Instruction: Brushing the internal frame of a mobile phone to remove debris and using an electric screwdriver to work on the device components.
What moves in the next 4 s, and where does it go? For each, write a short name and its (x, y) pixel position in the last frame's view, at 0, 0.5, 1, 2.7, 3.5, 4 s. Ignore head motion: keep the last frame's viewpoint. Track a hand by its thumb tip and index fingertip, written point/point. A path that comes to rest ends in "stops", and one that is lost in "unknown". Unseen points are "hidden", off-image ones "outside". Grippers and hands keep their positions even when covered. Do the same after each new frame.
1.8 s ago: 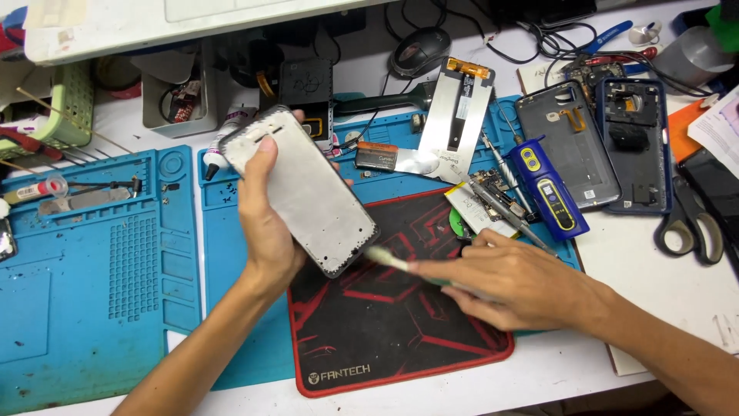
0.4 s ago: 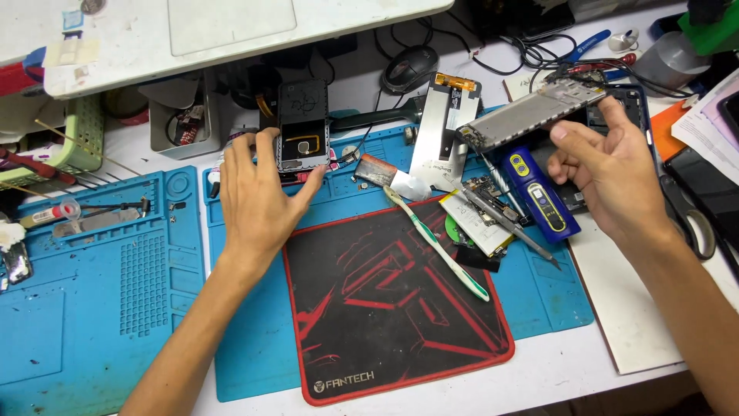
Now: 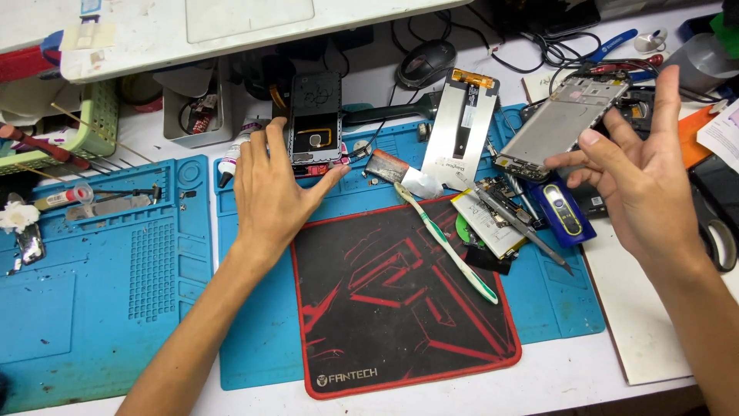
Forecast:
silver phone frame with black rim: (560, 125) (528, 128) (528, 116) stops
grey phone back cover with scribble: (315, 118) (315, 113) (308, 148) (361, 231) (363, 230) (379, 241)
blue and yellow electric screwdriver: (559, 206) (559, 206) (559, 206) hidden (537, 181) (493, 193)
left hand: (345, 166)/(283, 125) (333, 153)/(282, 122) (298, 156)/(242, 96) (328, 177)/(390, 189) (328, 179)/(389, 185) (351, 186)/(415, 200)
right hand: (585, 135)/(679, 66) (533, 171)/(591, 81) (602, 127)/(633, 91) unknown

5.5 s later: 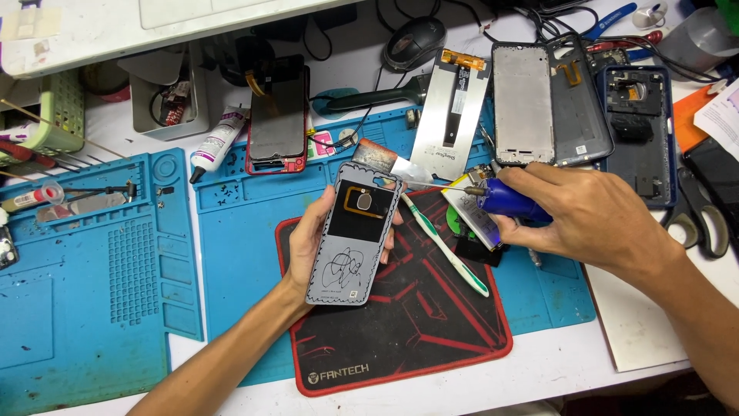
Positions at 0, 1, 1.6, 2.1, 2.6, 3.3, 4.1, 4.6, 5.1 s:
blue and yellow electric screwdriver: (516, 202) (516, 203) (516, 203) (512, 206) (510, 208) (504, 213) stops
right hand: (495, 228)/(506, 175) (497, 228)/(505, 181) (497, 228)/(505, 176) (494, 232)/(500, 183) (495, 233)/(499, 181) (493, 230)/(491, 183) stops

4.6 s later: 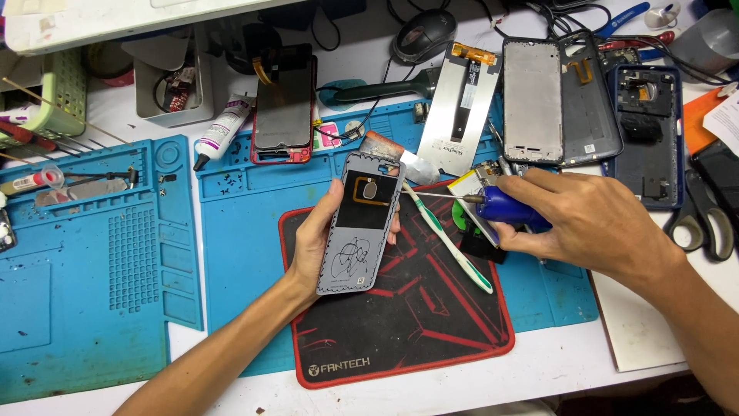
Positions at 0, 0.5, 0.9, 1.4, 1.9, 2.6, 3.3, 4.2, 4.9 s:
grey phone back cover with scribble: (360, 223) (360, 222) (360, 222) (361, 220) (362, 223) (366, 223) (374, 209) (372, 206) (372, 203)
left hand: (339, 180)/(398, 180) (336, 179)/(397, 182) (336, 178)/(397, 177) (335, 177)/(397, 181) (335, 176)/(398, 180) (338, 176)/(398, 172) (387, 210)/(396, 179) (384, 207)/(396, 176) (383, 204)/(393, 168)
right hand: (498, 230)/(499, 178) (500, 231)/(501, 181) (496, 235)/(499, 186) (496, 233)/(498, 185) (494, 238)/(493, 182) (495, 238)/(497, 197) (500, 230)/(508, 187) (501, 232)/(505, 190) (500, 233)/(502, 184)

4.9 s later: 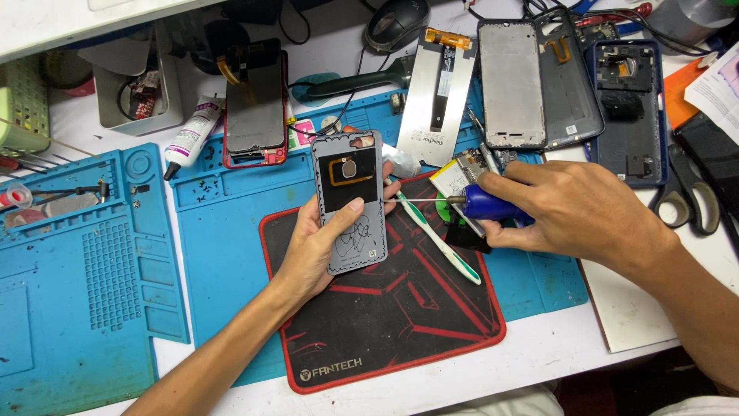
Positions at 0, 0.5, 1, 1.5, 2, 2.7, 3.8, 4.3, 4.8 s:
grey phone back cover with scribble: (350, 202) (349, 201) (347, 200) (345, 199) (345, 198) (341, 196) (327, 185) (314, 178) (310, 173)
blue and yellow electric screwdriver: (495, 205) (495, 205) (493, 207) (491, 208) (491, 206) (490, 214) (492, 223) (494, 222) (508, 186)
left hand: (360, 203)/(371, 164) (368, 216)/(370, 164) (365, 213)/(366, 162) (364, 212)/(365, 162) (364, 212)/(364, 161) (360, 207)/(365, 162) (347, 194)/(354, 157) (332, 184)/(342, 149) (351, 194)/(353, 158)
right hand: (485, 223)/(484, 174) (481, 226)/(484, 177) (480, 227)/(483, 179) (479, 228)/(483, 182) (477, 229)/(480, 180) (477, 237)/(481, 189) (479, 251)/(480, 204) (481, 243)/(487, 201) (486, 208)/(500, 161)

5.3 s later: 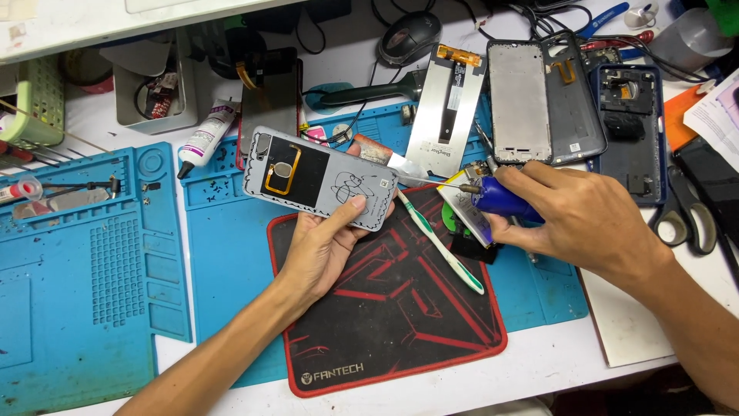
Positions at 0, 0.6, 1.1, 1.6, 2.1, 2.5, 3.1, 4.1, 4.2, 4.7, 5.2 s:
grey phone back cover with scribble: (321, 179) (321, 179) (320, 178) (321, 179) (321, 179) (321, 179) (319, 179) (321, 179) (321, 179) (320, 179) (339, 184)
blue and yellow electric screwdriver: (508, 200) (510, 200) (504, 210) (502, 206) (497, 214) (494, 215) (484, 227) (474, 234) (477, 232) (489, 224) (484, 215)
left hand: (360, 202)/(359, 167) (362, 202)/(354, 153) (359, 200)/(352, 151) (361, 201)/(351, 150) (359, 202)/(354, 160) (360, 201)/(348, 150) (359, 199)/(347, 148) (361, 201)/(351, 151) (360, 200)/(350, 150) (359, 199)/(348, 149) (354, 198)/(369, 175)
right hand: (490, 221)/(502, 177) (490, 221)/(502, 176) (489, 227)/(494, 183) (486, 225)/(493, 182) (483, 230)/(490, 189) (478, 232)/(487, 192) (469, 250)/(480, 211) (460, 252)/(469, 217) (464, 249)/(473, 216) (474, 242)/(489, 207) (466, 232)/(479, 191)

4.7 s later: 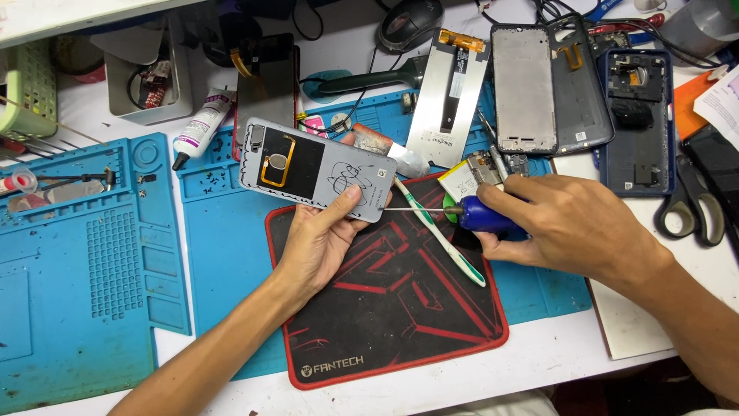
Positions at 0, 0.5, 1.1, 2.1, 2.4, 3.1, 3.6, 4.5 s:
grey phone back cover with scribble: (318, 170) (338, 175) (334, 172) (334, 171) (342, 173) stops
blue and yellow electric screwdriver: (491, 216) (486, 206) (486, 214) (494, 200) (486, 201) (477, 221) (475, 212) (474, 211)
left hand: (358, 191)/(346, 139) (352, 190)/(368, 166) (346, 184)/(359, 162) (346, 184)/(357, 162) (352, 187)/(368, 166) (345, 183)/(365, 165) (351, 182)/(382, 166) (348, 178)/(382, 157)
right hand: (476, 235)/(491, 198) (468, 224)/(481, 182) (473, 238)/(480, 194) (476, 219)/(486, 171) (467, 221)/(478, 178) (464, 244)/(472, 203) (459, 233)/(472, 194) (461, 230)/(471, 197)

